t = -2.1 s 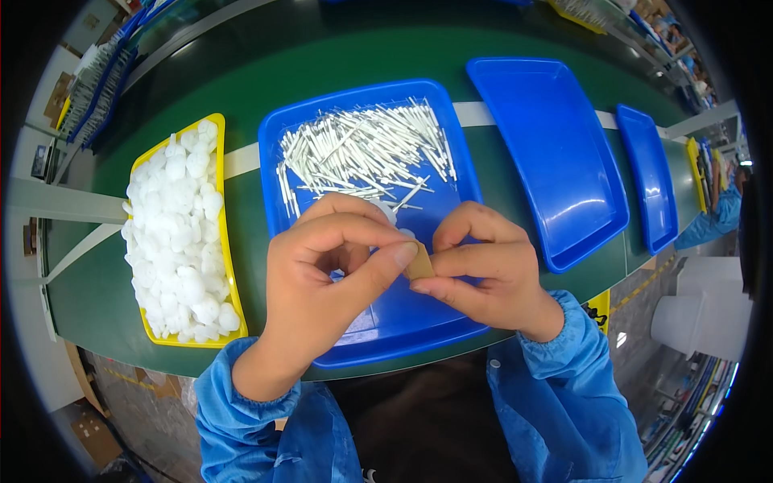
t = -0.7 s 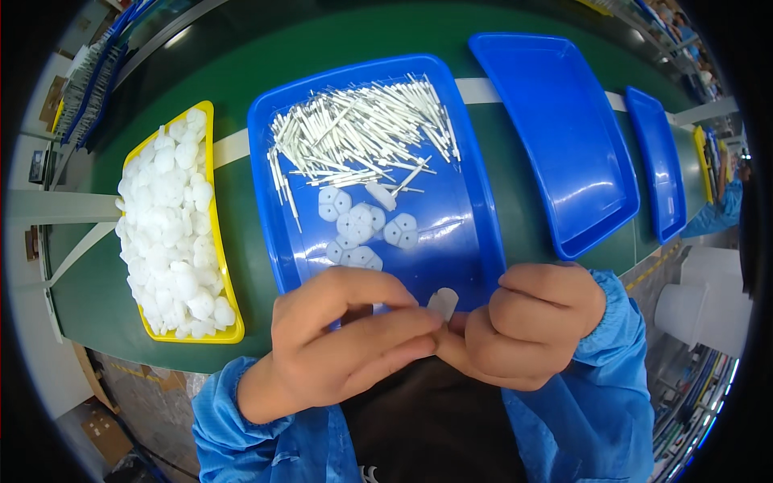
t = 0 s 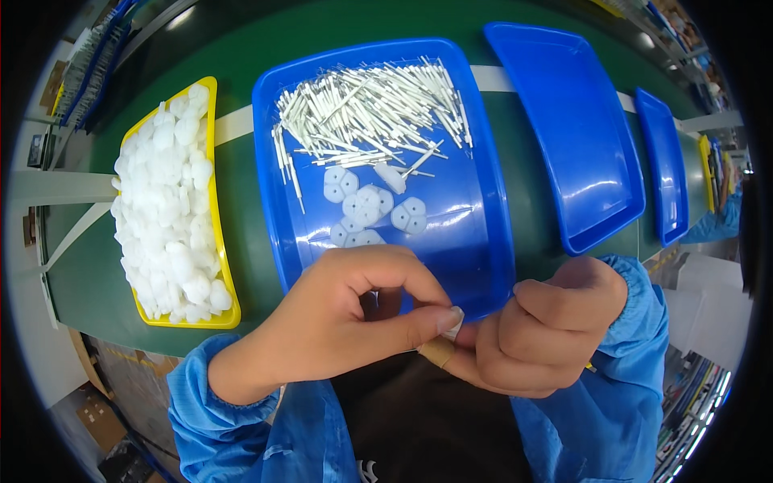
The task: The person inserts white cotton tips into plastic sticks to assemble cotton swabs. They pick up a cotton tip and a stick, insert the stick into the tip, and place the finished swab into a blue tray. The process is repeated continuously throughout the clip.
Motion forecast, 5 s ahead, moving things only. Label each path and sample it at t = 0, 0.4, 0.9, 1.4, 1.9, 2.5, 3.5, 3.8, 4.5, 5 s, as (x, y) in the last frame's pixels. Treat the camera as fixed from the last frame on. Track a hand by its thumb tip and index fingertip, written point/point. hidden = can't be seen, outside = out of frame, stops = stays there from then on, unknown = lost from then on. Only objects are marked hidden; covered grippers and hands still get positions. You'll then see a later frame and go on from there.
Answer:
left hand: (431, 324)/(441, 314) (428, 312)/(442, 307) (434, 321)/(443, 298) (442, 315)/(441, 308) (438, 330)/(451, 313) (439, 354)/(449, 316) (396, 299)/(421, 252) (407, 289)/(412, 223) (410, 267)/(416, 233) (418, 298)/(419, 259)
right hand: (461, 320)/(456, 317) (461, 316)/(443, 312) (462, 310)/(439, 321) (461, 316)/(429, 332) (452, 320)/(444, 316) (466, 313)/(456, 313) (484, 322)/(411, 276) (560, 254)/(377, 267) (529, 264)/(394, 249) (455, 334)/(408, 284)

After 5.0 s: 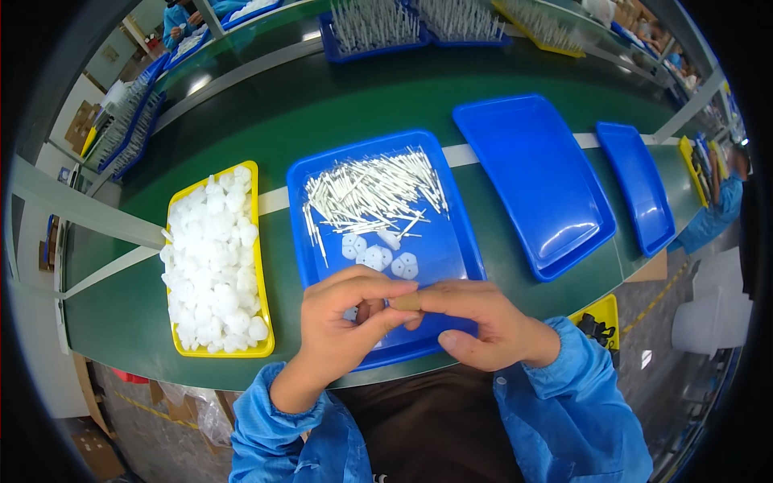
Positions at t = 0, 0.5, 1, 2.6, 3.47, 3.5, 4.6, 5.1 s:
white plastic disc with sticks: (389, 239) (389, 239) (389, 239) (389, 239) (348, 254) (349, 252) (361, 242) (340, 262)
white metal-tipped stick: hidden hidden hidden hidden (395, 238) (398, 250) (387, 244) (387, 274)
left hand: (410, 316)/(406, 286) (404, 316)/(407, 288) (405, 331)/(412, 298) (416, 345)/(399, 324) (346, 261)/(341, 240) (347, 258)/(342, 239) (363, 258)/(359, 227) (335, 266)/(342, 254)
right hand: (439, 339)/(398, 299) (426, 345)/(396, 316) (432, 360)/(392, 321) (426, 347)/(403, 328) (408, 246)/(405, 233) (404, 253)/(399, 238) (407, 256)/(394, 239) (411, 288)/(405, 265)

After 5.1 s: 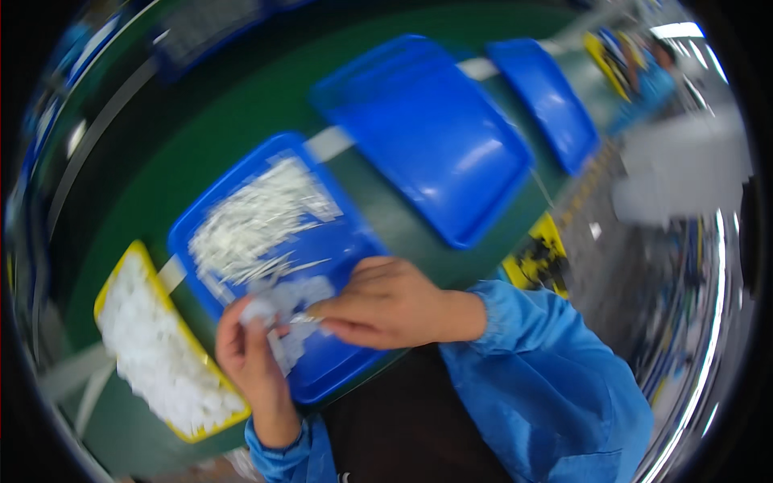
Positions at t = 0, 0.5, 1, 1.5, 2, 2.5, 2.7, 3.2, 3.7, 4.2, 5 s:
white plastic disc with sticks: (258, 313) (301, 326) (315, 317) (299, 307) (284, 315) (317, 322) (324, 317) (316, 326) (283, 303) (283, 294) (275, 294)
white metal-tipped stick: (304, 319) (323, 330) (332, 324) (317, 315) (302, 323) (339, 327) (347, 321) (304, 309) (313, 297) (315, 295) (304, 291)
yellow tray with black power adapters: (539, 260) (539, 260) (539, 260) (525, 279) (499, 312) (516, 303) (511, 316) hidden hidden hidden hidden
blue plastic stool: hidden (560, 278) (471, 233) (459, 238) (446, 265) (491, 276) hidden hidden hidden hidden hidden
left hand: (256, 319)/(256, 302) (291, 334)/(293, 300) (305, 328)/(307, 296) (296, 323)/(290, 292) (291, 338)/(280, 303) (306, 329)/(306, 306) (324, 330)/(321, 304) (324, 333)/(316, 312) (294, 314)/(275, 286) (289, 308)/(274, 281) (282, 304)/(269, 288)
right hand: (332, 319)/(316, 305) (466, 297)/(469, 287) (430, 228)/(430, 225) (431, 254)/(434, 255) (409, 284)/(414, 287) (419, 281)/(424, 280) (449, 292)/(451, 291) (337, 317)/(299, 284) (324, 299)/(304, 290) (334, 298)/(316, 287) (325, 291)/(311, 280)

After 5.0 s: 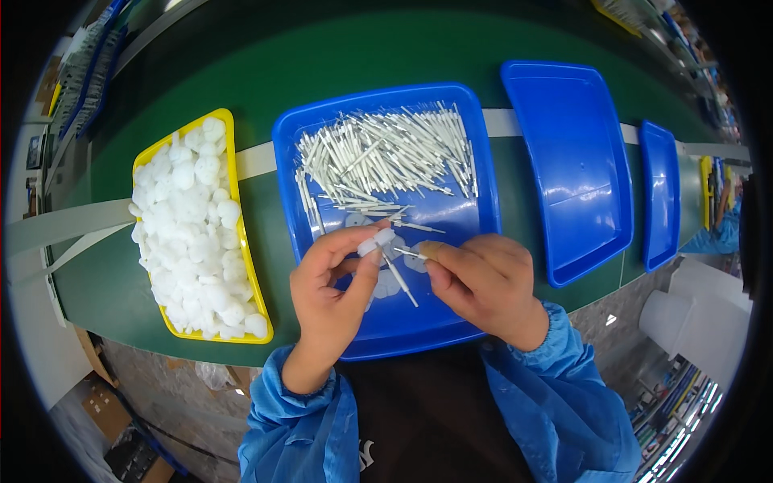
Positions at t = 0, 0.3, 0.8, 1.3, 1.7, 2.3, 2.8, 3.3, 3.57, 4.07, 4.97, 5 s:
white plastic disc with sticks: (376, 242) (377, 243) (377, 254) (387, 257) (386, 257) (395, 262) (412, 283) (419, 291) (426, 301) (360, 293) (379, 258) (379, 258)
white metal-tipped stick: (411, 254) (410, 252) (397, 260) (404, 262) (402, 254) (425, 266) hidden hidden hidden (342, 334) (392, 306) (393, 306)
white metal-tipped stick: (418, 226) (418, 226) (418, 226) (418, 226) (418, 226) (418, 226) (418, 226) (418, 226) (418, 226) (427, 231) (413, 273) (413, 273)
left hand: (375, 254)/(370, 231) (376, 256)/(370, 235) (374, 266)/(375, 239) (377, 270)/(385, 243) (380, 268)/(387, 242) (402, 277)/(387, 233) (415, 302)/(415, 256) (415, 309)/(417, 263) (424, 316)/(430, 280) (357, 287)/(362, 260) (365, 279)/(366, 240) (366, 279)/(366, 241)
right hand: (429, 263)/(428, 248) (430, 265)/(429, 248) (409, 270)/(411, 259) (402, 270)/(400, 272) (402, 265)/(412, 258) (412, 270)/(418, 260) (428, 291)/(430, 263) (432, 288)/(438, 273) (442, 303)/(446, 285) (447, 241)/(436, 228) (428, 286)/(419, 268) (428, 287)/(418, 269)

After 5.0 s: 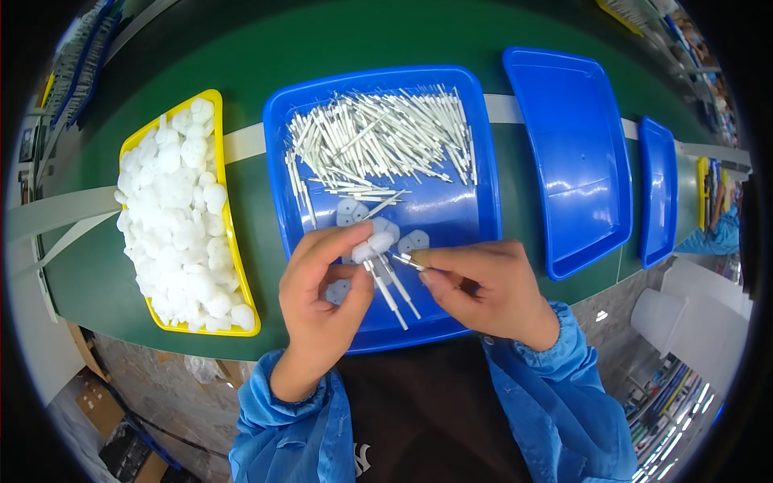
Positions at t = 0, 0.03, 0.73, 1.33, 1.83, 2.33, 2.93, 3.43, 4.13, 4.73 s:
white plastic disc with sticks: (373, 246) (373, 247) (386, 250) (387, 256) (401, 254) (416, 274) (442, 281) (449, 258) (570, 193) (591, 92)
white metal-tipped stick: (386, 297) (388, 297) (399, 283) (397, 291) (421, 290) (415, 261) (406, 225) hidden hidden hidden
white metal-tipped stick: (409, 262) (410, 262) (403, 253) (400, 255) (430, 263) (424, 246) (418, 225) hidden hidden hidden
left hand: (358, 269)/(360, 227) (358, 268)/(359, 227) (375, 267)/(382, 234) (368, 278)/(378, 247) (401, 280)/(395, 236) (415, 294)/(413, 241) (413, 290)/(433, 251) (404, 269)/(435, 229) (377, 245)/(384, 211) (389, 263)/(397, 230)
right hand: (425, 277)/(415, 257) (424, 277)/(415, 258) (404, 270)/(412, 260) (408, 269)/(415, 258) (413, 270)/(420, 258) (421, 283)/(424, 251) (439, 286)/(440, 263) (453, 267)/(462, 256) (521, 192)/(528, 184) (554, 111)/(569, 99)

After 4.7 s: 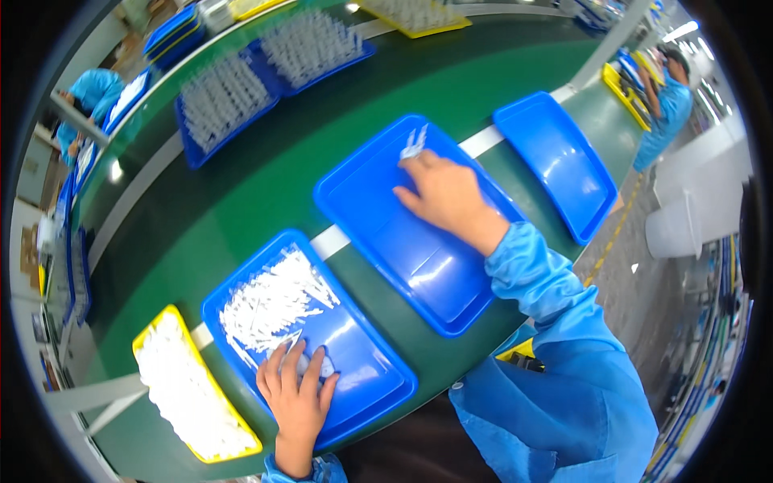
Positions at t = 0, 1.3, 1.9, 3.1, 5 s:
white plastic disc with sticks: (411, 153) (391, 211) stops
white plastic disc: hidden (299, 385) (305, 370) (298, 369) (311, 381)
white metal-tipped stick: hidden (306, 338) (324, 371) (316, 368) hidden
large empty blue tray: (417, 226) (380, 295) stops
left hand: (331, 378)/(318, 356) (308, 389)/(293, 371) (312, 379)/(301, 353) (307, 377)/(290, 357) (324, 391)/(298, 366)
right hand: (400, 190)/(408, 167) (326, 335)/(315, 329) (341, 373)/(322, 364) (329, 377)/(320, 367) (343, 384)/(312, 372)

